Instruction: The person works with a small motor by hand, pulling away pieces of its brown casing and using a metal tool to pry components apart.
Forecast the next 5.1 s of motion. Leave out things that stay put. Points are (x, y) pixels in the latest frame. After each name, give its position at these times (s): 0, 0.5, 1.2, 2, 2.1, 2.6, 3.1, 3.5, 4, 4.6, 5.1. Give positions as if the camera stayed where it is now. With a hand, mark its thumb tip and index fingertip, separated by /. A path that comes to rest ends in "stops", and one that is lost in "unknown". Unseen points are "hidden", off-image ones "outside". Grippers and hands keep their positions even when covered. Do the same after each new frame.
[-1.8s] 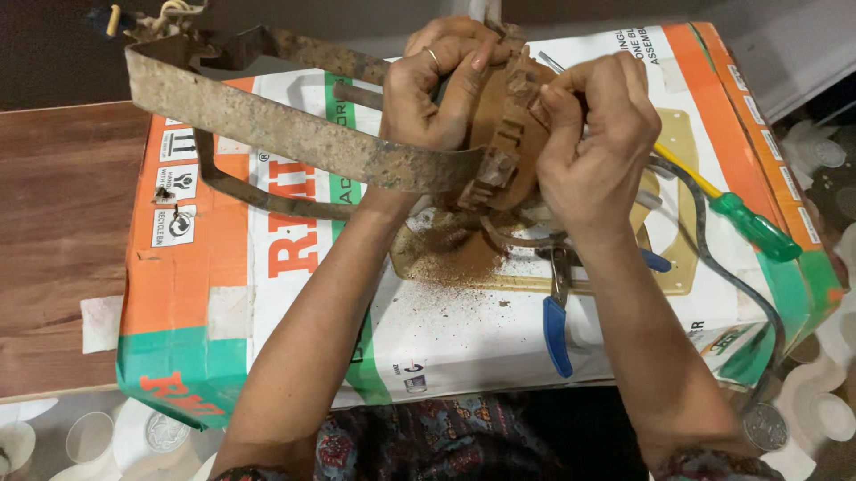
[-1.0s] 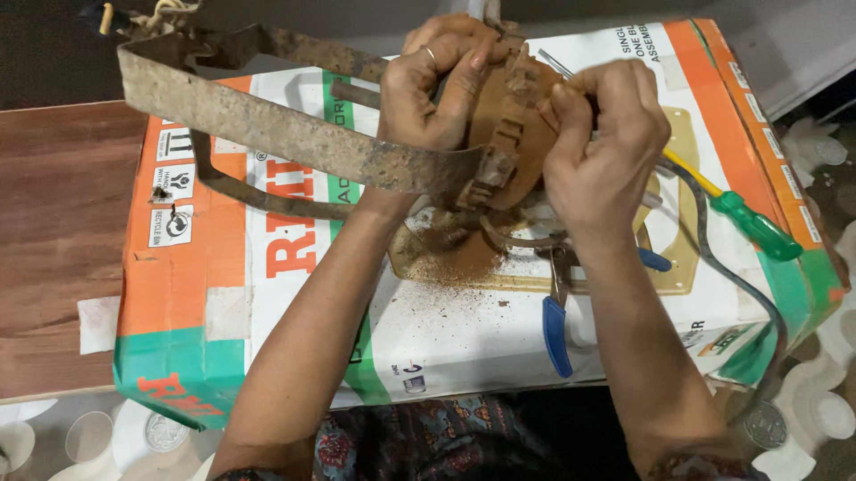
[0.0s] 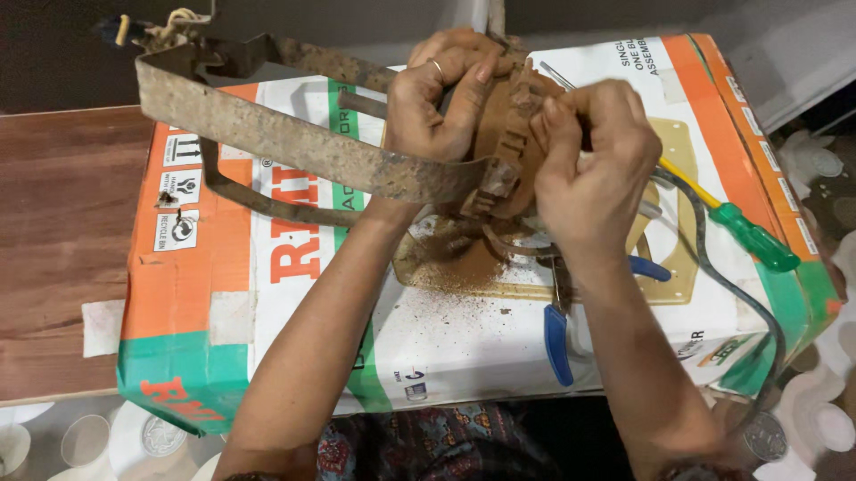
rusty brown motor with metal mounting brackets: (502, 144) (497, 138) (498, 140) (491, 138) (490, 137) (483, 139) (493, 138) stops
right hand: (565, 110)/(567, 128) (540, 155)/(547, 166) (533, 141)/(544, 146) (511, 142)/(525, 142) (509, 134)/(514, 134) (500, 138)/(500, 133) (497, 135)/(517, 137) (511, 138)/(525, 141) (509, 123)/(525, 112) (544, 147)/(521, 125) (561, 145)/(526, 123)

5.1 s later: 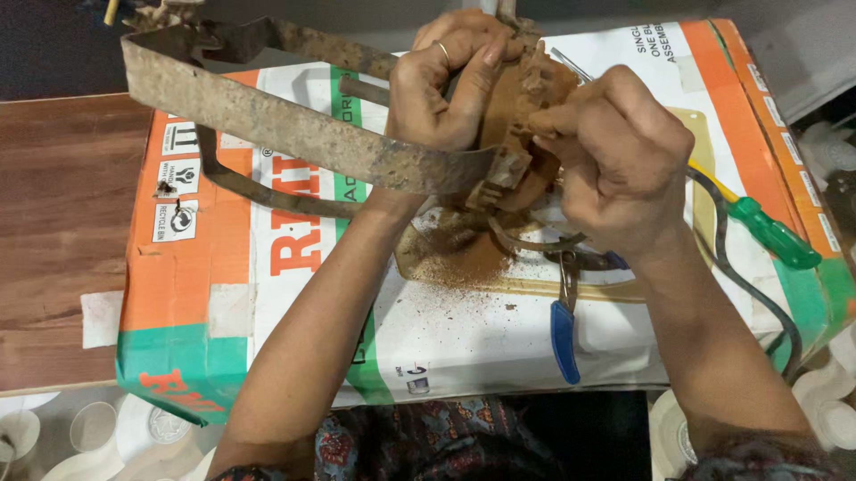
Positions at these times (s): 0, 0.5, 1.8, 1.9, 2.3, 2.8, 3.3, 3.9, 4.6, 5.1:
right hand: (575, 134)/(539, 112) (546, 146)/(517, 120) (548, 120)/(528, 98) (570, 129)/(531, 98) (551, 116)/(532, 100) (558, 140)/(563, 114) (528, 144)/(528, 133) (508, 135)/(505, 122) (529, 140)/(525, 129) (528, 135)/(512, 124)

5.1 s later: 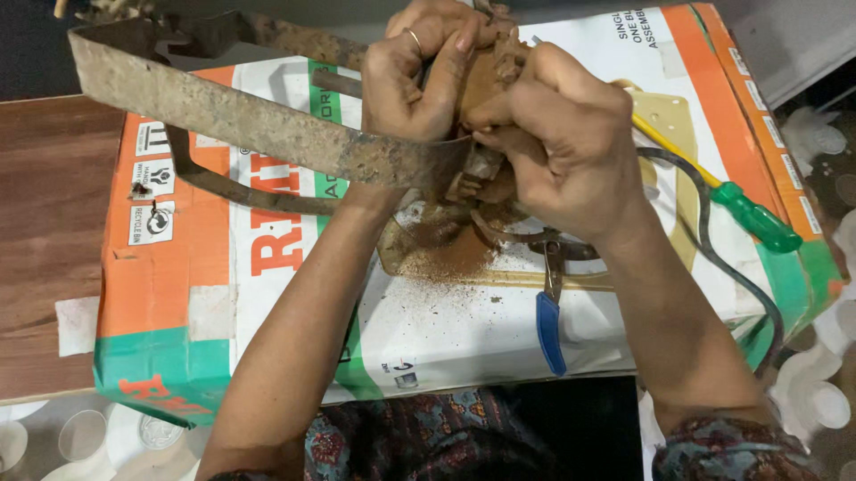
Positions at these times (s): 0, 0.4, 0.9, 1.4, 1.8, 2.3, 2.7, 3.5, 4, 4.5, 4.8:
right hand: (509, 131)/(491, 120) (501, 134)/(487, 121) (502, 134)/(494, 128) (512, 144)/(504, 126) (515, 141)/(508, 132) (518, 139)/(514, 129) (520, 143)/(517, 128) (512, 140)/(505, 126) (490, 137)/(481, 126) (503, 144)/(495, 133) (491, 141)/(480, 127)

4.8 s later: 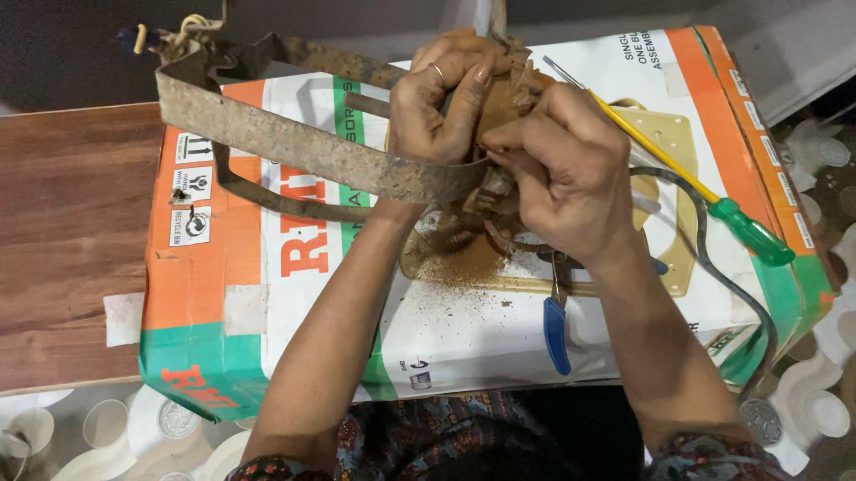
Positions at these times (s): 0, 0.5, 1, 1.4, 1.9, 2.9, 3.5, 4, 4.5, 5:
rusty brown motor with metal mounting brackets: (492, 132) (502, 137) (494, 139) (500, 138) (502, 135) (513, 138) stops
left hand: (485, 67)/(498, 63) (483, 71)/(502, 65) (483, 69)/(497, 64) (458, 52)/(500, 44) (430, 43)/(486, 24) (516, 105)/(522, 83) (501, 82)/(510, 64) (504, 80)/(507, 69) (502, 94)/(508, 75) (497, 97)/(508, 78)
right hand: (510, 154)/(501, 142) (550, 137)/(535, 125) (532, 149)/(510, 129) (560, 148)/(550, 130) (546, 145)/(531, 120) (547, 39)/(533, 46) (544, 54)/(532, 68) (542, 53)/(536, 71) stops

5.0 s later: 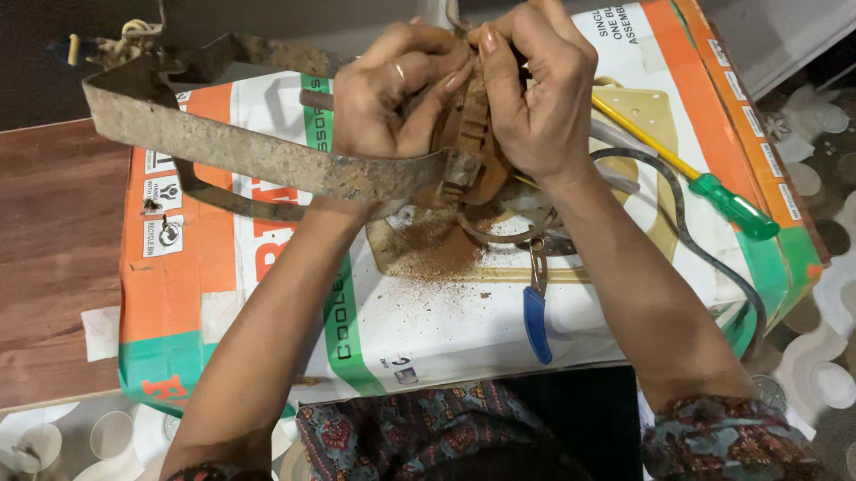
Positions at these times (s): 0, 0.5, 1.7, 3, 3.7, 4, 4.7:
left hand: (450, 86)/(458, 64) (458, 91)/(461, 77) (454, 128)/(452, 106) (468, 98)/(468, 78) (456, 104)/(458, 79) (450, 150)/(457, 111) (457, 122)/(437, 91)

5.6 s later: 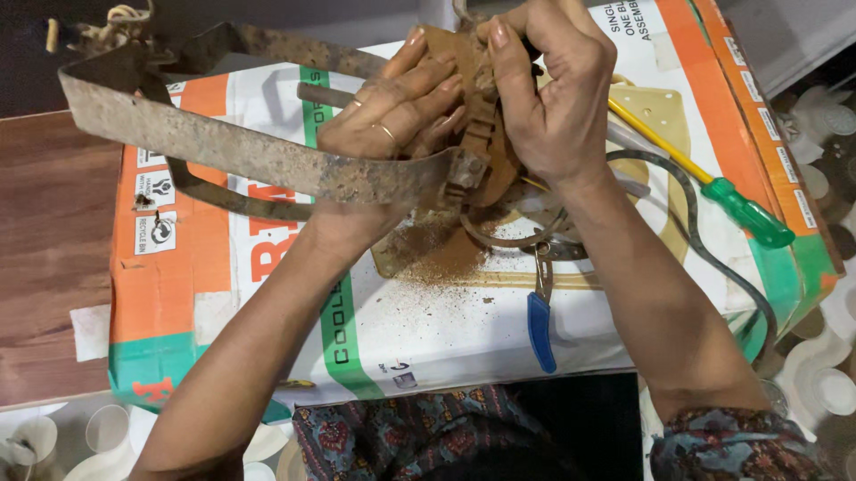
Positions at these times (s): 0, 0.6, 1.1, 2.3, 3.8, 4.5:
left hand: (446, 120)/(450, 90) (439, 110)/(442, 81) (467, 97)/(467, 69) (450, 61)/(446, 46) (435, 63)/(427, 46) (450, 109)/(464, 84)

